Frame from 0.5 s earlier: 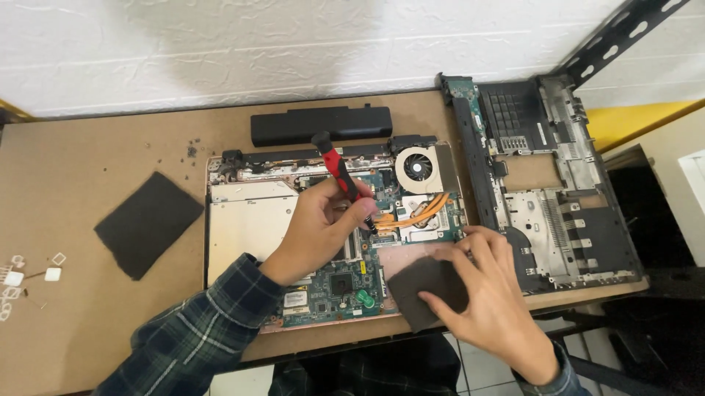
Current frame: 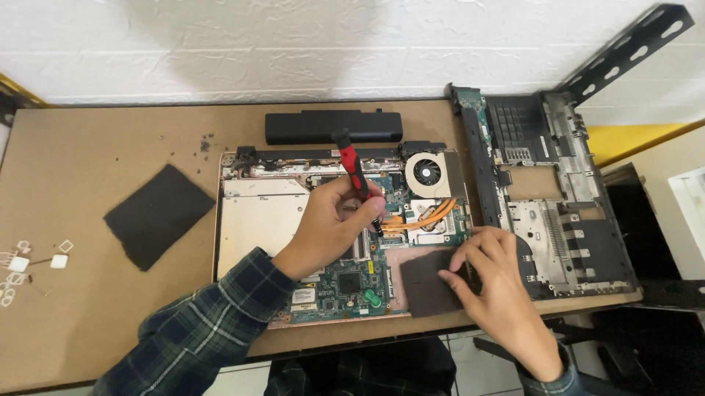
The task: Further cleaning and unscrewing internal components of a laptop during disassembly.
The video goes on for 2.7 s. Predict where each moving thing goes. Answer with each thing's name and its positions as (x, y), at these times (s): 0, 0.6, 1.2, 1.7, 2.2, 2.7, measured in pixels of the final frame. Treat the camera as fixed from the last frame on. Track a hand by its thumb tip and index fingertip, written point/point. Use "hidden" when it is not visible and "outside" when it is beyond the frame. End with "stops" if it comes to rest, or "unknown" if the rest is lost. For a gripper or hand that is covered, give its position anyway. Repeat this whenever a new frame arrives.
red and black screwdriver: (357, 178) (358, 179) (353, 169) (414, 173) (416, 171) (441, 183)
small dark gray square pad: (435, 283) (441, 288) (548, 245) (573, 244) stops
left hand: (381, 202)/(383, 199) (382, 205)/(384, 201) (379, 189)/(383, 185) (429, 182)/(430, 187) (432, 189)/(429, 184) (445, 204)/(436, 187)
right hand: (442, 274)/(454, 271) (453, 272)/(449, 258) (557, 243)/(568, 227) (447, 265)/(446, 253) (449, 263)/(447, 249) (490, 213)/(494, 180)

